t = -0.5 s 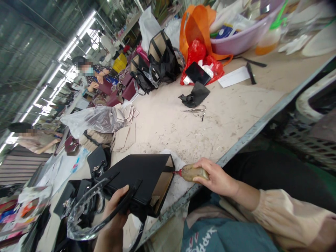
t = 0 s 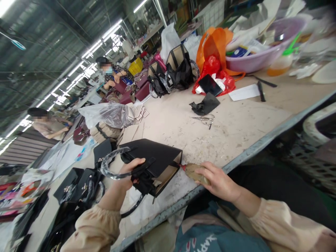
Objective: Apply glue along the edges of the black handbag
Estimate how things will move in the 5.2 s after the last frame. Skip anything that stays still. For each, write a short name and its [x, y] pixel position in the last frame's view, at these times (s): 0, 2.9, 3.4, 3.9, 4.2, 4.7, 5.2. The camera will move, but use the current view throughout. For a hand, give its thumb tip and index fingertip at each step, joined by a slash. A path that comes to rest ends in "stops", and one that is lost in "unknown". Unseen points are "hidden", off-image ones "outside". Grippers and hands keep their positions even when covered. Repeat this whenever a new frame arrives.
black handbag with beige side panels: [152, 162] hidden [174, 142] stops
amber glue bottle with red nozzle: [197, 173] [204, 167] [206, 165] [203, 171] [203, 171] [202, 172] [207, 164]
right hand: [198, 180]/[196, 172] [209, 172]/[205, 166] [216, 175]/[205, 167] [214, 177]/[204, 171] [210, 177]/[204, 171] [207, 179]/[204, 171] [213, 171]/[210, 164]

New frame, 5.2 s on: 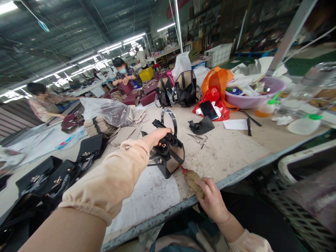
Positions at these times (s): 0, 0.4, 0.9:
right hand: [198, 190]/[196, 182] [192, 194]/[192, 185] [197, 188]/[195, 180]

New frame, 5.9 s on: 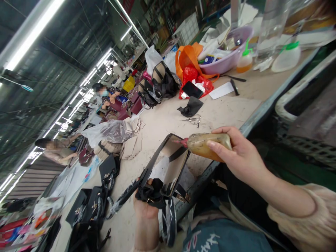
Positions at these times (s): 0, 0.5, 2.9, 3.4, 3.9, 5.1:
black handbag with beige side panels: [164, 168] [166, 169] [168, 170] [169, 168] [169, 168] [177, 144]
amber glue bottle with red nozzle: [207, 146] [206, 182] hidden hidden [204, 190] [215, 140]
left hand: [140, 180]/[147, 187] [141, 181]/[148, 181] [146, 183]/[150, 178] [146, 182]/[149, 174] [148, 180]/[150, 172] [162, 133]/[164, 138]
right hand: [211, 142]/[215, 136] [206, 178]/[206, 162] unknown

